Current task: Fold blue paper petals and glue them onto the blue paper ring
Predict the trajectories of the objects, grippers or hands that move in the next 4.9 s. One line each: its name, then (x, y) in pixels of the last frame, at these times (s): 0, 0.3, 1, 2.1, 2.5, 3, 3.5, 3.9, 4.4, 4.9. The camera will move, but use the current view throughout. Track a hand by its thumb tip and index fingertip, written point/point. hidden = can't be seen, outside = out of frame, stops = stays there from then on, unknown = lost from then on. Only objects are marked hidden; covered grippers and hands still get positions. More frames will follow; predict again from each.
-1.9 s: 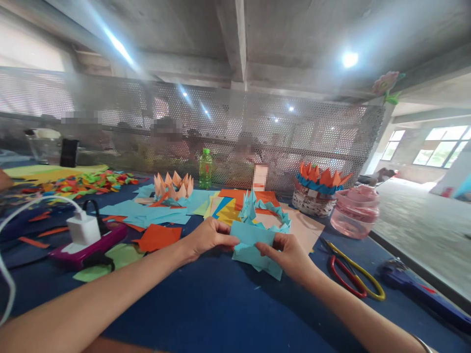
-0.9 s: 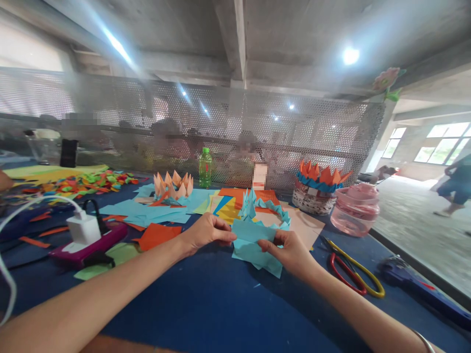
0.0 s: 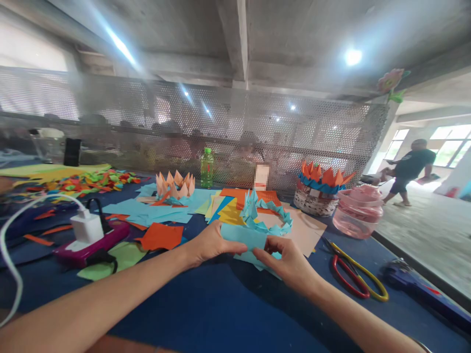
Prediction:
light blue paper square: (244, 237) (246, 241) (247, 233) (254, 237) (253, 238) (251, 243) (256, 245) (254, 261) (252, 254) (255, 258)
left hand: (250, 251)/(242, 249) (251, 254)/(243, 252) (240, 240)/(234, 241) (239, 228)/(240, 229) (239, 228)/(241, 230) (236, 241)/(244, 232) (244, 257)/(241, 261) (249, 269)/(244, 267) (240, 262)/(248, 271) (235, 266)/(253, 279)
right hand: (254, 250)/(258, 260) (252, 253)/(256, 265) (262, 243)/(267, 252) (271, 238)/(274, 244) (271, 240)/(271, 244) (271, 243)/(271, 248) (268, 244)/(268, 249) (267, 258)/(252, 252) (274, 259)/(259, 262) (260, 262)/(262, 264)

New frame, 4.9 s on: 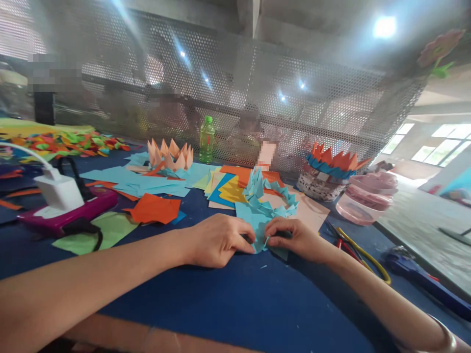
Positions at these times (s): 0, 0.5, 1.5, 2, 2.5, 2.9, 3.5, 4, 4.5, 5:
left hand: (237, 245)/(256, 259) (238, 246)/(257, 260) (240, 242)/(263, 247) (239, 246)/(261, 258) (239, 246)/(262, 258) (240, 247)/(264, 259) (239, 248)/(263, 261) (239, 248)/(263, 260) (242, 259)/(263, 242) (239, 247)/(261, 236)
right hand: (266, 242)/(266, 244) (257, 238)/(263, 240) (258, 238)/(263, 239) (258, 238)/(263, 238) (265, 232)/(266, 232) (262, 236)/(263, 232) (262, 242)/(263, 230) (274, 236)/(264, 230) (279, 243)/(259, 249) (280, 243)/(259, 247)

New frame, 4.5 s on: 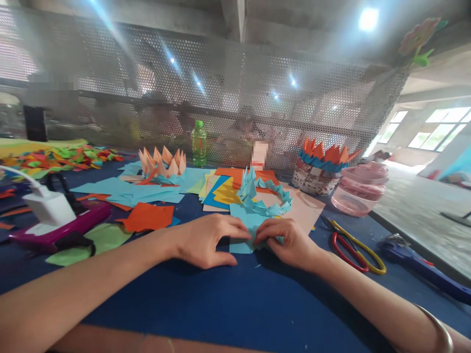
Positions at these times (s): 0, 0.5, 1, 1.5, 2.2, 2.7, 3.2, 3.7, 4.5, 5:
left hand: (236, 261)/(256, 242) (232, 248)/(253, 236) (245, 237)/(245, 243) (248, 236)/(246, 239) (249, 237)/(247, 239) (245, 237)/(245, 238) (245, 237)/(234, 231) (243, 239)/(249, 250) (225, 244)/(225, 248) (223, 239)/(224, 244)
right hand: (273, 242)/(253, 249) (274, 241)/(254, 247) (275, 247)/(254, 257) (276, 247)/(256, 259) (276, 246)/(255, 257) (272, 251)/(249, 259) stops

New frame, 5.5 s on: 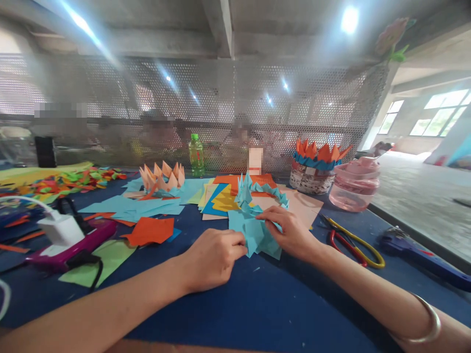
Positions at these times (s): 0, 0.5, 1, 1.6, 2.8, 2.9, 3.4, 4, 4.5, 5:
light blue paper square: (252, 235) (251, 236) (250, 210) (243, 223) (250, 236) stops
left hand: (235, 253)/(247, 258) (235, 244)/(247, 251) (247, 225)/(241, 208) (243, 229)/(233, 236) (247, 238)/(239, 247) (247, 238)/(239, 246) (245, 238)/(240, 243) (246, 239)/(241, 243) (235, 245)/(249, 250) (236, 253)/(246, 255)
right hand: (267, 223)/(254, 222) (258, 224)/(253, 215) (260, 217)/(259, 201) (267, 225)/(252, 223) (255, 248)/(257, 247) (255, 248)/(258, 249) (261, 240)/(257, 242) (262, 242)/(252, 242) (269, 245)/(253, 252) (270, 246)/(252, 253)

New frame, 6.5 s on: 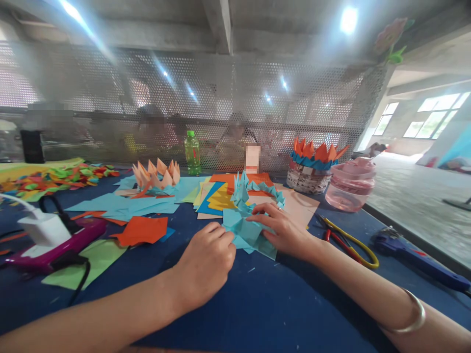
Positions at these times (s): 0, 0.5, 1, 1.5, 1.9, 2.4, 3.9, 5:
light blue paper square: (245, 230) (242, 237) (242, 240) (241, 240) (241, 238) (241, 240) stops
left hand: (222, 250)/(224, 263) (228, 259)/(242, 261) (226, 257)/(239, 262) (225, 258)/(237, 264) (226, 255)/(248, 251) (228, 258)/(244, 259) (235, 236)/(245, 237) (236, 239)/(238, 242)
right hand: (267, 228)/(247, 223) (256, 245)/(254, 252) (248, 241)/(253, 244) (245, 241)/(253, 244) (246, 243)/(254, 243) (245, 243)/(252, 239) (246, 247)/(251, 239) (242, 251)/(247, 248)

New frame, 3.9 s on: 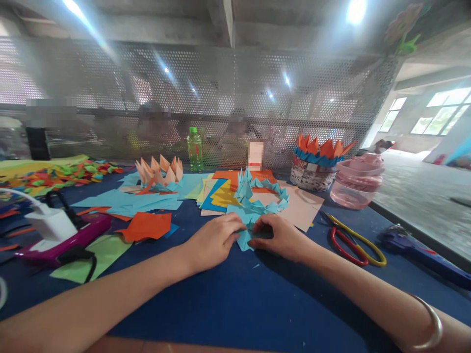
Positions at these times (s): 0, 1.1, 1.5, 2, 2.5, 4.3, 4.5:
left hand: (239, 232)/(249, 233) (240, 236)/(242, 238) (240, 236)/(243, 239) (241, 236)/(246, 231) (225, 251)/(243, 255) (211, 255)/(243, 244) (211, 255)/(241, 245)

